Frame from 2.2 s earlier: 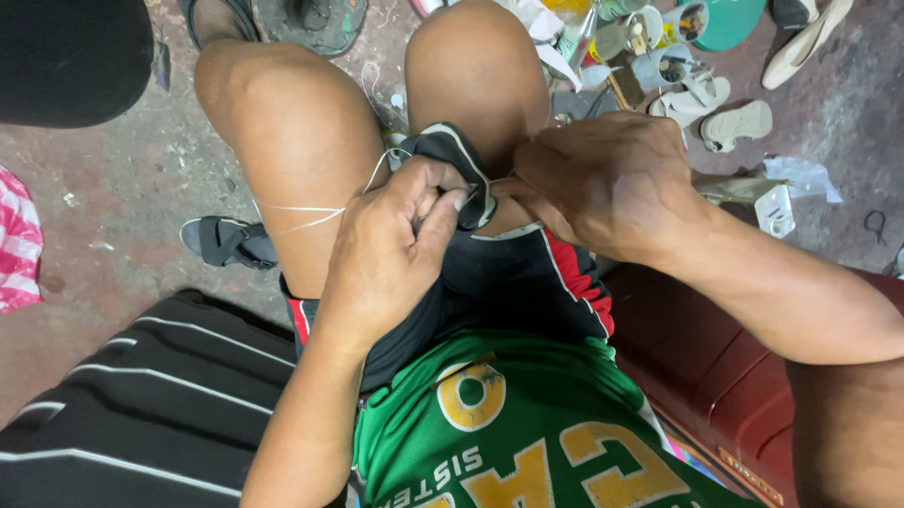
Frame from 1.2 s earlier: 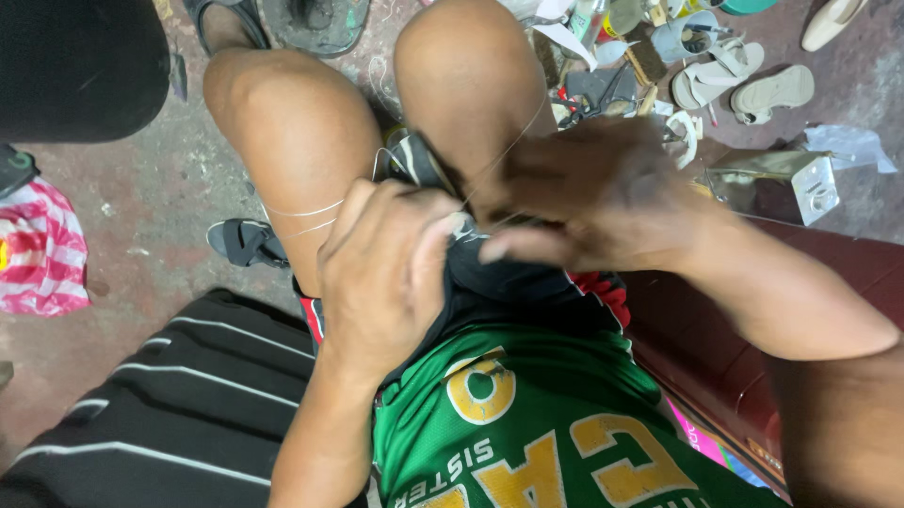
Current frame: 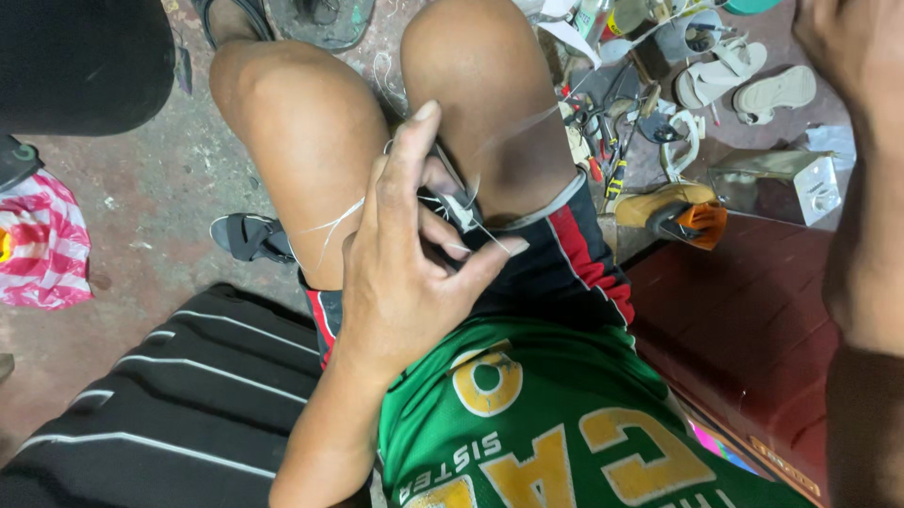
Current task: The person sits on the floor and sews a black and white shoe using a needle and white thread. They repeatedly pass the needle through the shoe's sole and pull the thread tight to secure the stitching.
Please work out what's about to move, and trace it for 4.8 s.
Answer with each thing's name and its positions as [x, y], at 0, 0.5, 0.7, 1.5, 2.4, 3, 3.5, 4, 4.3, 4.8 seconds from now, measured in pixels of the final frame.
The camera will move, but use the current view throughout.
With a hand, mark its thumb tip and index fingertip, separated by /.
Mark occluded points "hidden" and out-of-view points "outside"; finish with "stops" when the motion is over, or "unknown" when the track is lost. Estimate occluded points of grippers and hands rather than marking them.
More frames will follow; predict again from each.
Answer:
black sandal with white-edged sole: [446, 195] [443, 185] [433, 181] [434, 193] [438, 173] [431, 165] [456, 155] [492, 158] [528, 150] [511, 140]
stitching needle with wooden handle: hidden [586, 204] [494, 210] [540, 220] [466, 234] [419, 243] [513, 147] [588, 95] [610, 89] [619, 68]
white thread: [483, 229] [484, 196] [450, 212] [457, 214] [413, 156] [479, 132] [361, 178] [549, 63] [581, 57] [580, 103]
left hand: [515, 251]/[419, 112] [419, 221]/[405, 163] [423, 204]/[390, 228] [432, 228]/[406, 186] [446, 207]/[424, 189] [438, 236]/[431, 215] [483, 226]/[454, 174] [432, 144]/[408, 111] [470, 172]/[463, 134] [537, 180]/[512, 124]
right hand: [796, 44]/[786, 22] [537, 226]/[521, 151] [454, 236]/[445, 165] [508, 264]/[496, 122] [484, 209]/[494, 216] [431, 233]/[452, 224] [484, 165]/[497, 135] [561, 119]/[563, 97] [586, 105]/[586, 90] [640, 69]/[617, 66]

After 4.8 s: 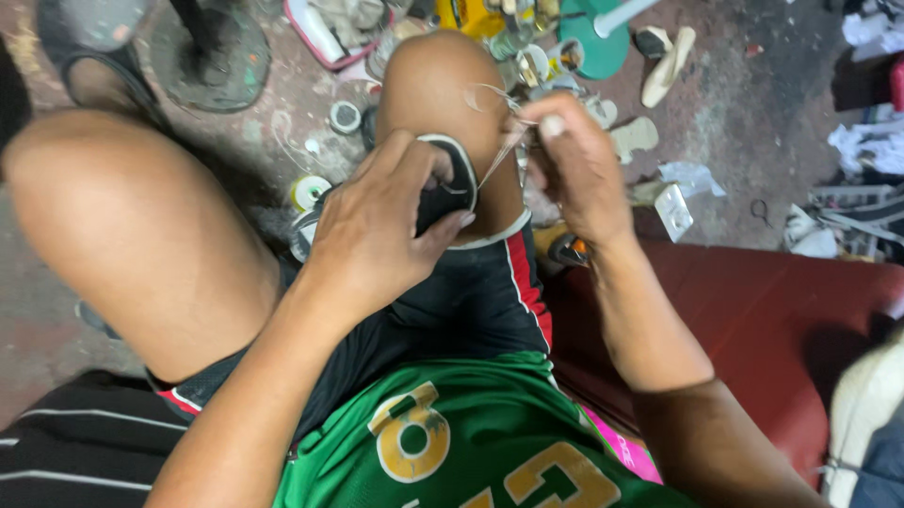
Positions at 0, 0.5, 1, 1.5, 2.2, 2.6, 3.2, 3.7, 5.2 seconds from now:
black sandal with white-edged sole: [441, 186] [440, 193] [441, 187] [447, 191] [451, 191] [457, 194] [448, 193] [405, 197] [406, 187]
stitching needle with wooden handle: [525, 127] [536, 217] [520, 215] [478, 200] [512, 196] [505, 201] [500, 187] [492, 180] [449, 196]
white thread: [497, 155] [457, 204] [455, 197] [453, 202] [452, 201] [460, 207] [444, 200] [404, 182] [423, 204]
left hand: [466, 221]/[441, 173] [459, 225]/[429, 186] [458, 225]/[431, 186] [447, 214]/[435, 183] [456, 217]/[435, 188] [460, 221]/[438, 185] [452, 210]/[435, 189] [373, 194]/[364, 186] [409, 208]/[409, 199]
right hand: [542, 129]/[524, 126] [509, 210]/[496, 187] [502, 213]/[481, 186] [517, 216]/[484, 184] [512, 199]/[484, 192] [507, 203]/[491, 193] [487, 194]/[482, 187] [480, 189]/[473, 183] [462, 203]/[489, 194]

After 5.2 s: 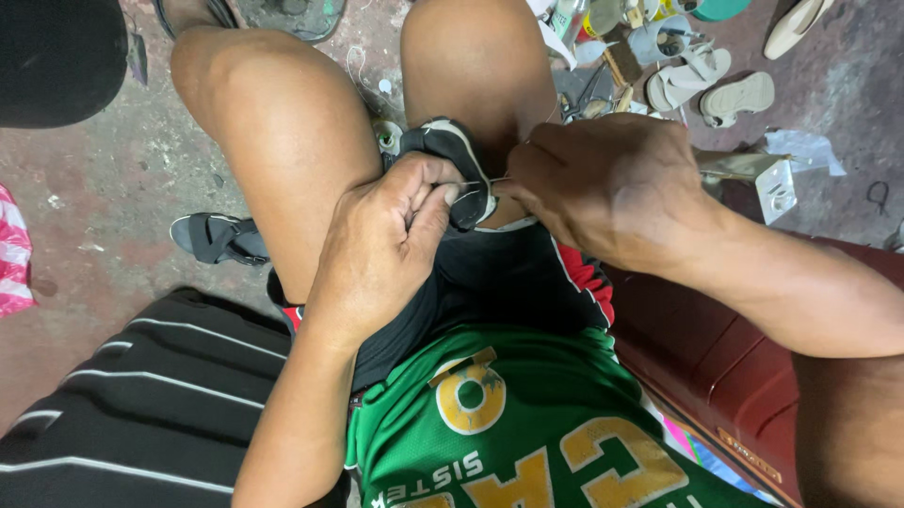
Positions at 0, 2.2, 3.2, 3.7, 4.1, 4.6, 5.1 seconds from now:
black sandal with white-edged sole: [448, 169] [449, 203] [429, 183] [439, 176] [435, 182] stops
white thread: [466, 189] [475, 166] [457, 196] [318, 178] [428, 196] [434, 191] [440, 199]
left hand: [450, 193]/[450, 183] [508, 252]/[431, 115] [404, 214]/[372, 239] [150, 186]/[120, 191] [436, 205]/[407, 181] [405, 191]/[384, 206] [432, 208]/[415, 184]
right hand: [511, 189]/[544, 182] [751, 14]/[739, 22] [467, 214]/[446, 143] [463, 201]/[448, 133] [471, 248]/[458, 100] [462, 235]/[479, 153] [502, 180]/[512, 195]

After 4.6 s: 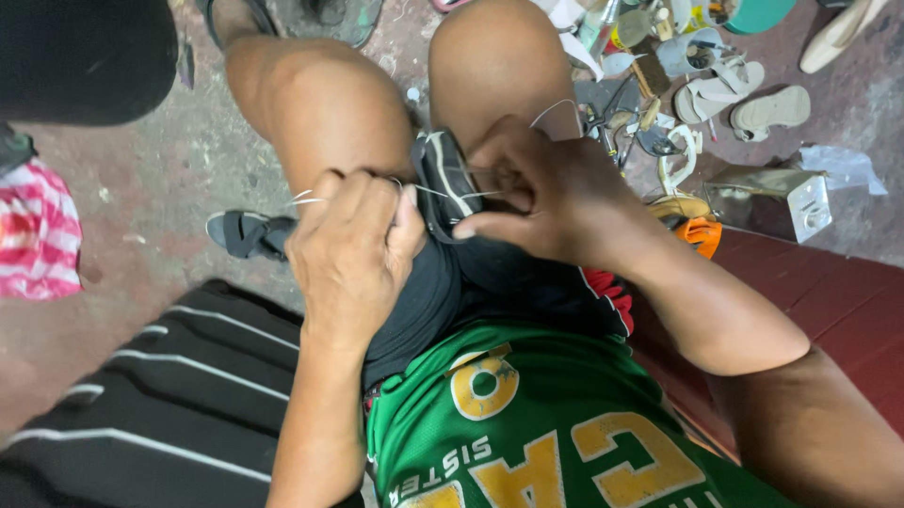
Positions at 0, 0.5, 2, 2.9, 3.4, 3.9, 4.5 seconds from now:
black sandal with white-edged sole: [445, 185] [448, 186] [534, 147] [511, 147] [511, 151] [520, 150] [524, 151]
stitching needle with wooden handle: [506, 183] hidden [684, 81] [597, 173] [563, 155] [561, 148] [607, 142]
white thread: [441, 193] [446, 199] [588, 138] [504, 156] [506, 156] [503, 154] [503, 142]
left hand: [413, 193]/[392, 206] [439, 209]/[422, 185] [537, 182]/[525, 127] [537, 181]/[505, 137] [536, 183]/[510, 134] [530, 164]/[512, 121] [523, 159]/[509, 128]
right hand: [467, 237]/[485, 158] [504, 179]/[514, 195] [697, 65]/[708, 92] [579, 169]/[557, 144] [587, 170]/[564, 133] [606, 180]/[573, 136] [608, 152]/[573, 133]

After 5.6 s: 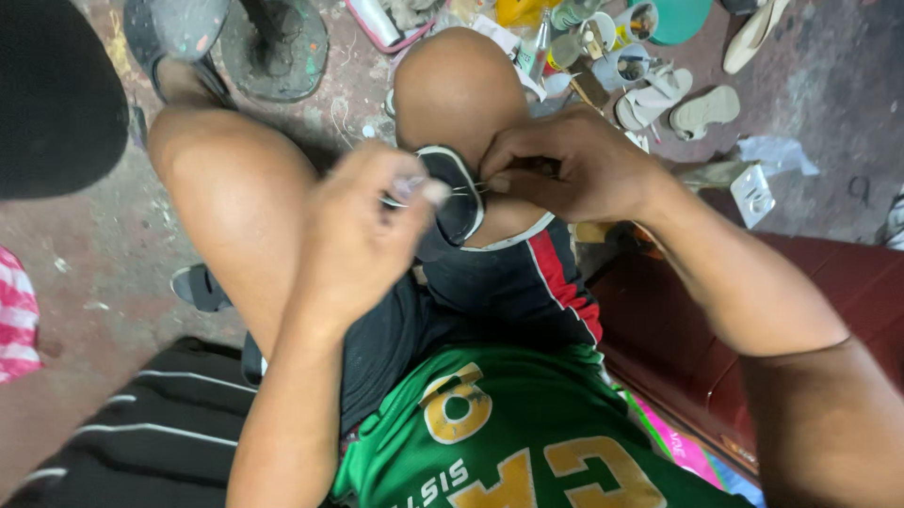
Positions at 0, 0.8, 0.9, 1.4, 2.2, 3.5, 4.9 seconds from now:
black sandal with white-edged sole: [446, 198] [440, 163] [433, 168] [379, 182] [390, 180] [322, 228] [339, 225]
stitching needle with wooden handle: [514, 175] [514, 142] [511, 142] [487, 166] [463, 169] [467, 206] hidden
white thread: [449, 193] [413, 189] [405, 188] [413, 189] [421, 186] [374, 229] [378, 154]
left hand: [424, 187]/[406, 181] [390, 210]/[389, 206] [360, 190]/[376, 198] [401, 197]/[394, 177] [407, 192]/[396, 187] [333, 239]/[312, 236] [428, 256]/[279, 128]
right hand: [501, 185]/[489, 176] [502, 150]/[496, 147] [499, 150]/[495, 146] [475, 170]/[469, 166] [459, 178]/[515, 168] [436, 243]/[446, 204] [544, 122]/[526, 96]

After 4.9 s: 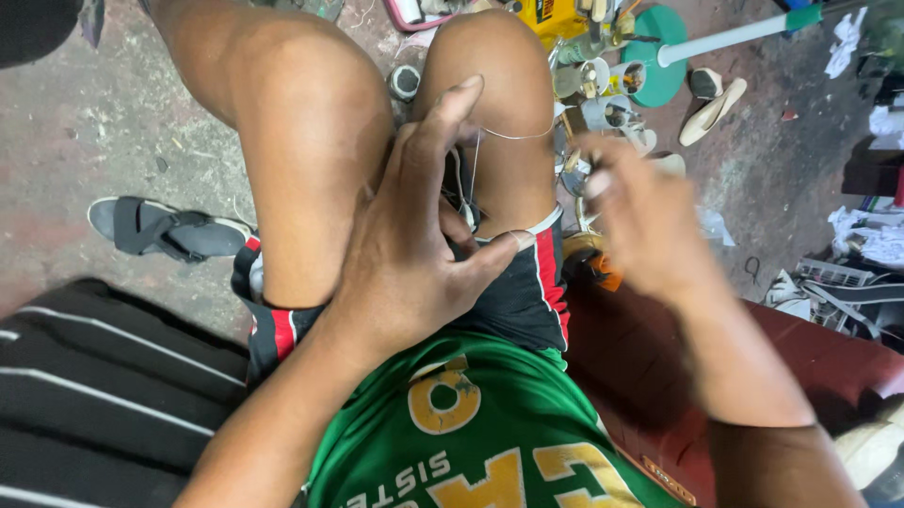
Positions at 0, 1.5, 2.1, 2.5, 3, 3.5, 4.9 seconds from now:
black sandal with white-edged sole: [458, 190] [461, 177] [463, 191] [455, 187] [455, 187] [459, 196] [553, 204]
stitching needle with wooden handle: hidden [545, 173] [525, 201] [533, 190] [583, 172] hidden hidden
white thread: [480, 141] [403, 128] [472, 191] [479, 187] [473, 188] [444, 138] [555, 151]
left hand: [516, 248]/[470, 80] [289, 140]/[257, 123] [455, 192]/[442, 178] [428, 186]/[426, 180] [410, 190]/[422, 199] [466, 206]/[448, 190] [562, 232]/[534, 191]
right hand: [615, 171]/[599, 145] [504, 201]/[509, 137] [490, 248]/[495, 113] [491, 216]/[501, 136] [546, 179]/[554, 198] [474, 169]/[493, 190] [649, 143]/[641, 179]

